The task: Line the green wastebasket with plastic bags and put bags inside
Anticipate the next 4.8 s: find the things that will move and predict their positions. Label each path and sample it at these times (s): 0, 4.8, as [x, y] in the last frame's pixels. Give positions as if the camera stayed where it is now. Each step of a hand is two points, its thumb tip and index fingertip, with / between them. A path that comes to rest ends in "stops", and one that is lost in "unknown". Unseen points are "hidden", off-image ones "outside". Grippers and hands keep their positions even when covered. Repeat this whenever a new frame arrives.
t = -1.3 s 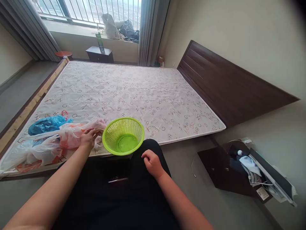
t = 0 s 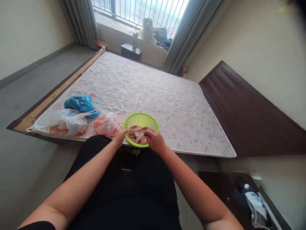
green plastic wastebasket: [142, 128] [147, 138]
left hand: [130, 130]/[130, 125] [132, 135]/[134, 130]
right hand: [147, 135]/[143, 136] [129, 138]/[129, 137]

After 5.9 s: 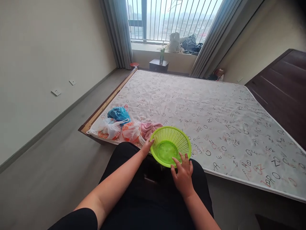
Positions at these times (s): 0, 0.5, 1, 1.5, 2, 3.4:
white plastic bag with orange print: [131, 132] [133, 131] [137, 136] [141, 172] [143, 169] [148, 173]
left hand: [156, 139]/[158, 132] [136, 132]/[135, 127] [132, 137]/[132, 132] [131, 169]/[134, 168] [129, 159]/[133, 150] [135, 167]/[135, 165]
right hand: [173, 164]/[172, 158] [183, 159]/[187, 152] [184, 163]/[185, 156] [142, 175]/[143, 163] [161, 168]/[156, 163] [171, 173]/[163, 165]

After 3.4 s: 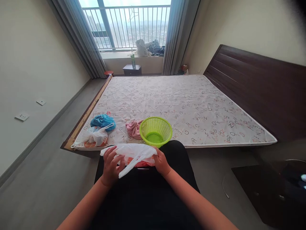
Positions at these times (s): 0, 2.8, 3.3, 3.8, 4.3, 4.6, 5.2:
white plastic bag with orange print: [134, 157] [124, 156] [127, 143] [113, 131] [122, 129] [125, 129] [125, 129]
red cloth: hidden [105, 126] [121, 126] hidden hidden hidden hidden
left hand: [123, 157]/[122, 154] [98, 131]/[98, 131] unknown
right hand: [153, 151]/[147, 149] [146, 156]/[145, 156] [144, 150]/[141, 153] [132, 133]/[130, 134] unknown

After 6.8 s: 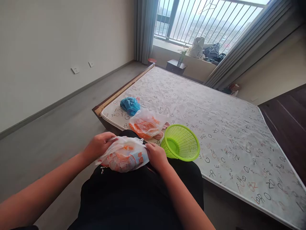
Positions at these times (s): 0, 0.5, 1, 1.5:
white plastic bag with orange print: [124, 155] [131, 147] [117, 160] [119, 166]
left hand: [115, 139]/[114, 140] [116, 143]/[118, 140] [135, 169]/[136, 167] unknown
right hand: [147, 148]/[144, 149] [159, 155]/[154, 151] [147, 158]/[147, 150] [143, 162]/[142, 156]

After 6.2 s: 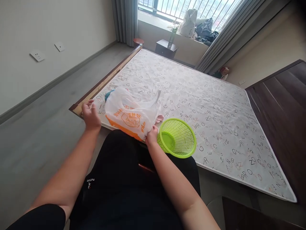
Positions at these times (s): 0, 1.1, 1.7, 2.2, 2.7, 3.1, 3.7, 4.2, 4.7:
blue plastic bag with red drawstring: [108, 96] [108, 96] [115, 96] [90, 86] [122, 144] [147, 150] [154, 150] [153, 148] [154, 156]
left hand: [94, 102]/[96, 100] [143, 119]/[138, 112] [122, 98]/[122, 99] [85, 72]/[82, 68] [131, 126]/[128, 115] [145, 159]/[142, 154] [153, 159]/[149, 157] [161, 171]/[157, 163] [162, 175]/[160, 164]

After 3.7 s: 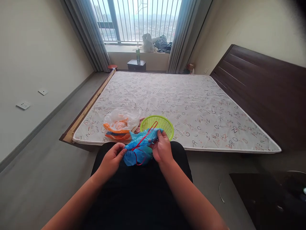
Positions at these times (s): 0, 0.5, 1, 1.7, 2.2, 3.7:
blue plastic bag with red drawstring: [140, 148] [139, 146] [141, 152] [137, 152] [137, 153] [142, 154]
left hand: [127, 148]/[126, 150] [132, 153]/[132, 151] [137, 158]/[136, 151] [133, 152]/[133, 153] [127, 150]/[126, 150] [121, 147]/[130, 149]
right hand: [158, 128]/[158, 131] [133, 148]/[134, 149] [136, 151]/[136, 155] [135, 154]/[134, 151] [142, 153]/[141, 153] [144, 145]/[144, 148]

